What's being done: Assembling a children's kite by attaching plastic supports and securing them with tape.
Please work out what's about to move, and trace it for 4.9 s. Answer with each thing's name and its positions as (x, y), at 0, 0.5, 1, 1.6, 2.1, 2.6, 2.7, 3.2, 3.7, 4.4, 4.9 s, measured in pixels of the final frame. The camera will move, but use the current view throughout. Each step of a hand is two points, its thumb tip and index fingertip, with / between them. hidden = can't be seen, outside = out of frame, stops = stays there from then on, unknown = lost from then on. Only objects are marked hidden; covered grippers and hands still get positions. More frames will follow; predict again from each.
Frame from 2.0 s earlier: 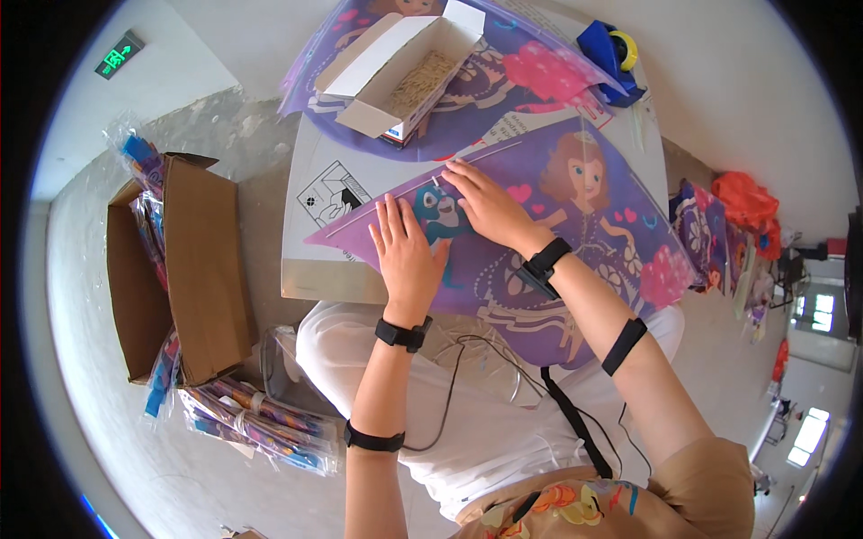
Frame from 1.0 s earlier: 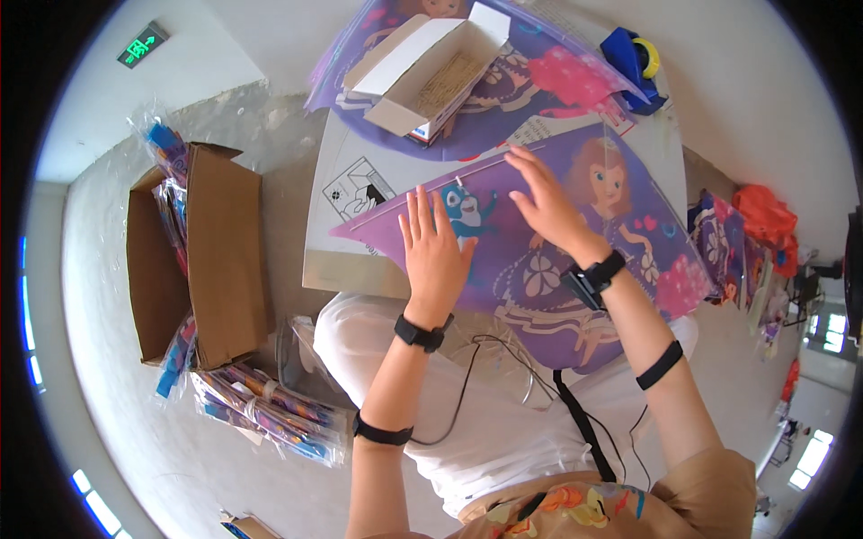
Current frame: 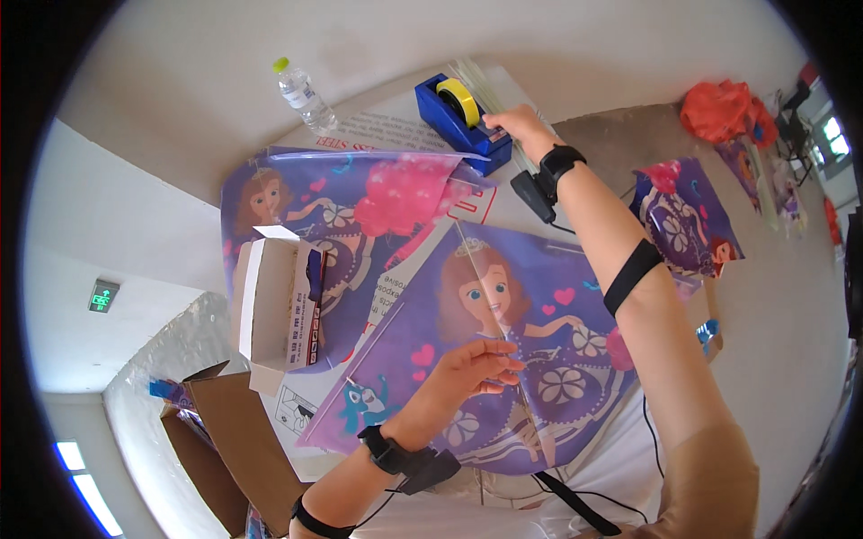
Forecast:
long strip of clear tape: hidden hidden (495, 128) (579, 234) (551, 246) (560, 257) (568, 256) outside (333, 430) (356, 371) (367, 365)
left hand: (500, 356)/(513, 348) (524, 348)/(537, 336) (524, 361)/(536, 350) (512, 255)/(520, 251) (487, 139)/(483, 145) (506, 147)/(496, 144) (499, 128)/(499, 126) unknown
right hand: (482, 116)/(485, 126) (488, 109)/(490, 116) (506, 118)/(506, 131) (650, 319)/(641, 321) (622, 333)/(618, 335) (620, 346)/(619, 341) (631, 354)/(632, 346) (589, 509)/(589, 494) (455, 348)/(445, 330) (425, 275)/(424, 275) (436, 269)/(439, 267)

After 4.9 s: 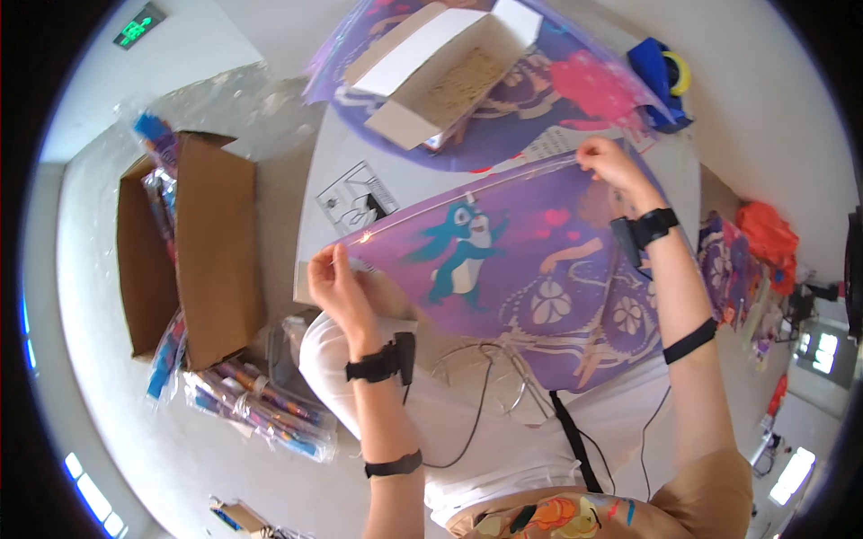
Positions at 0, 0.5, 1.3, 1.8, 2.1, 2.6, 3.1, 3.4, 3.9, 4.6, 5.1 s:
left hand: (339, 244)/(341, 248) (344, 244)/(345, 247) (338, 247)/(336, 249) (341, 246)/(339, 250) (342, 247)/(340, 250) (342, 244)/(338, 249) (347, 242)/(339, 246) (344, 245)/(329, 246) (386, 255)/(362, 226) (438, 242)/(415, 204) (436, 248)/(390, 217)
right hand: (579, 158)/(579, 159) (576, 154)/(581, 153) (566, 156)/(580, 147) (569, 157)/(582, 146) (568, 157)/(581, 147) (566, 157)/(582, 147) (565, 152)/(579, 145) (421, 195)/(411, 197) (392, 208)/(375, 214) (495, 165)/(480, 165) (569, 156)/(562, 152)

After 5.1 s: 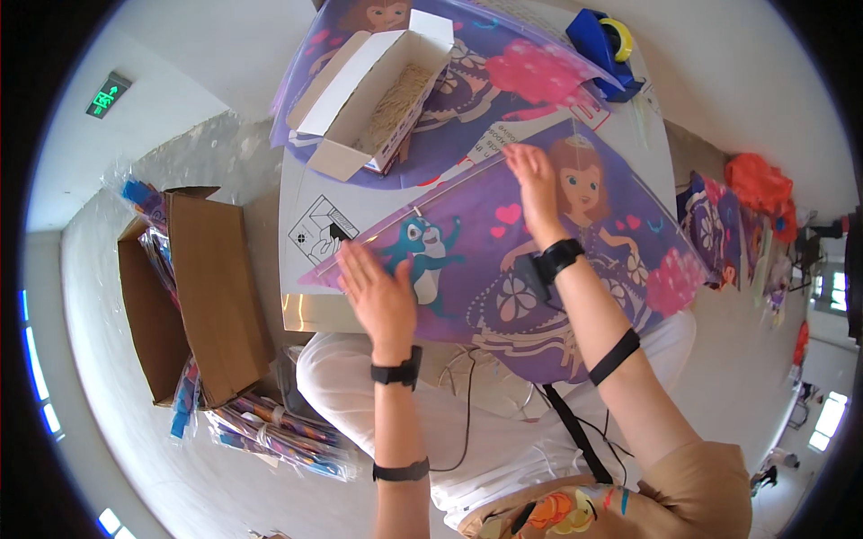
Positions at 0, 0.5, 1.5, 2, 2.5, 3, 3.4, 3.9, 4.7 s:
left hand: (401, 263)/(354, 243) (454, 244)/(438, 204) (456, 248)/(445, 208) (459, 249)/(445, 209) (465, 244)/(444, 208) unknown
right hand: (514, 149)/(508, 146) (542, 137)/(545, 124) (628, 71)/(629, 75) (605, 100)/(601, 103) (457, 187)/(478, 165) (457, 183)/(477, 175) (456, 178)/(470, 174) (447, 177)/(464, 180) (625, 79)/(629, 84)

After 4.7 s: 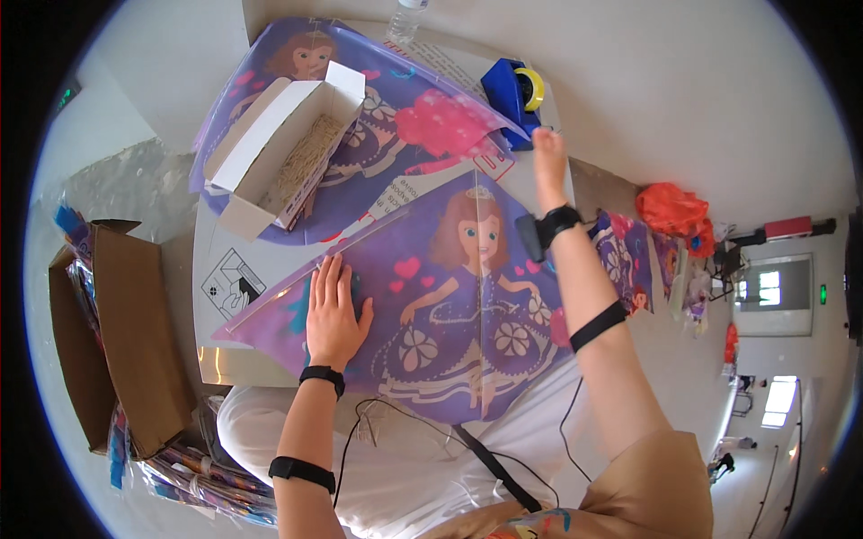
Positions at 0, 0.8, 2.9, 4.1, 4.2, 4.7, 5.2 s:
left hand: (368, 296)/(350, 264) (356, 301)/(343, 267) (291, 314)/(280, 278) (319, 308)/(306, 267) (324, 307)/(309, 266) (340, 293)/(319, 251) (404, 253)/(384, 212)
right hand: (534, 128)/(538, 132) (546, 114)/(545, 116) (299, 283)/(322, 269) (509, 418)/(516, 418) (508, 421)/(515, 420) (507, 424)/(510, 424) (499, 429)/(502, 426)

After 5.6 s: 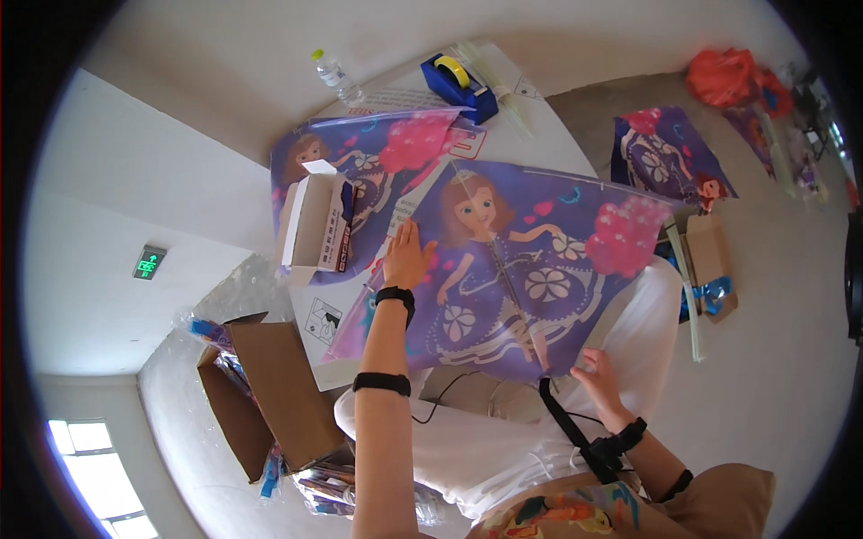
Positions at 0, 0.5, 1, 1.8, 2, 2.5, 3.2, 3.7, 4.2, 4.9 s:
purple princess kite with plastic supports: (496, 267) (501, 265) (499, 285) (363, 225) (284, 161) (232, 106) (328, 200) (346, 187) (364, 169) (364, 169)
small open white cardboard box: (316, 222) (316, 222) (316, 222) (317, 215) (304, 231) (247, 329) (246, 350) (263, 275) (312, 213) (323, 211)
purple half kite sheet with pink balloons: hidden hidden (476, 301) (476, 301) (476, 301) (476, 301) (476, 301) (476, 301) (476, 301) (498, 295)
left hand: (433, 243)/(412, 221) (388, 293)/(370, 277) (447, 386)/(436, 372) (343, 254)/(338, 248) (322, 266)/(325, 263) (278, 363)/(274, 360) (271, 387)/(269, 389) (287, 323)/(282, 320) (338, 245)/(335, 246) (434, 354)/(425, 358)
right hand: (572, 366)/(583, 350) (586, 314)/(588, 314) (573, 279)/(566, 268) (306, 154)/(308, 133) (192, 115)/(199, 107) (266, 65)/(265, 63) (380, 204)/(395, 200) (404, 186)/(421, 173) (525, 248)/(527, 223) (614, 279)/(636, 258)

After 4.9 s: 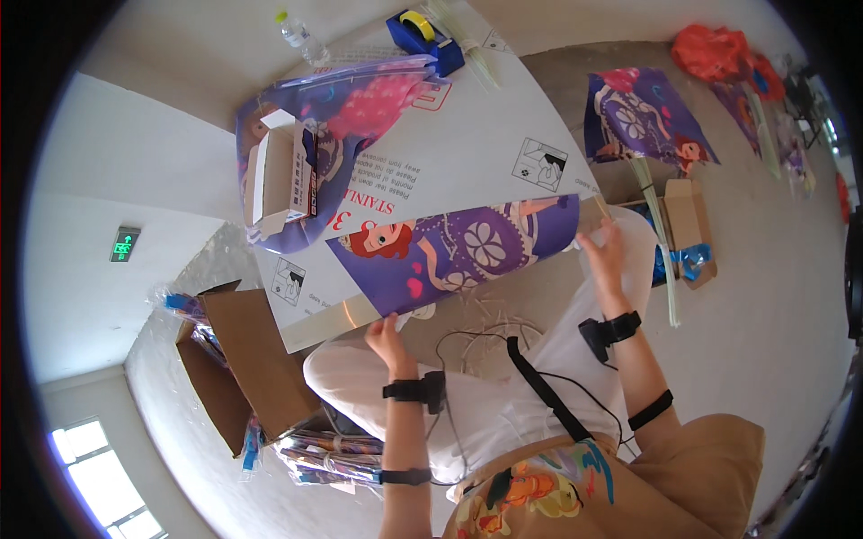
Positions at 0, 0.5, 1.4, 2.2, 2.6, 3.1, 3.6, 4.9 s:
purple half kite sheet with pink balloons: (458, 253) (465, 258) (461, 241) (468, 201) (462, 204) stops
purple half kite sheet with blue rabbit: (641, 124) (641, 124) (641, 124) (641, 124) (637, 115) (633, 116) (654, 79) (473, 356)
left hand: (396, 315)/(387, 320) (422, 313)/(425, 319) (393, 269)/(390, 260) (462, 260)/(439, 230) (474, 287)/(464, 260) (487, 289)/(482, 266) (506, 290)/(492, 262) (475, 444)/(478, 410)
right hand: (579, 236)/(602, 216) (515, 315)/(521, 283) (484, 256)/(496, 226) (635, 151)/(642, 134) (633, 151)/(638, 142) (638, 145)/(639, 144) (699, 111)/(693, 109) (594, 298)/(581, 307)

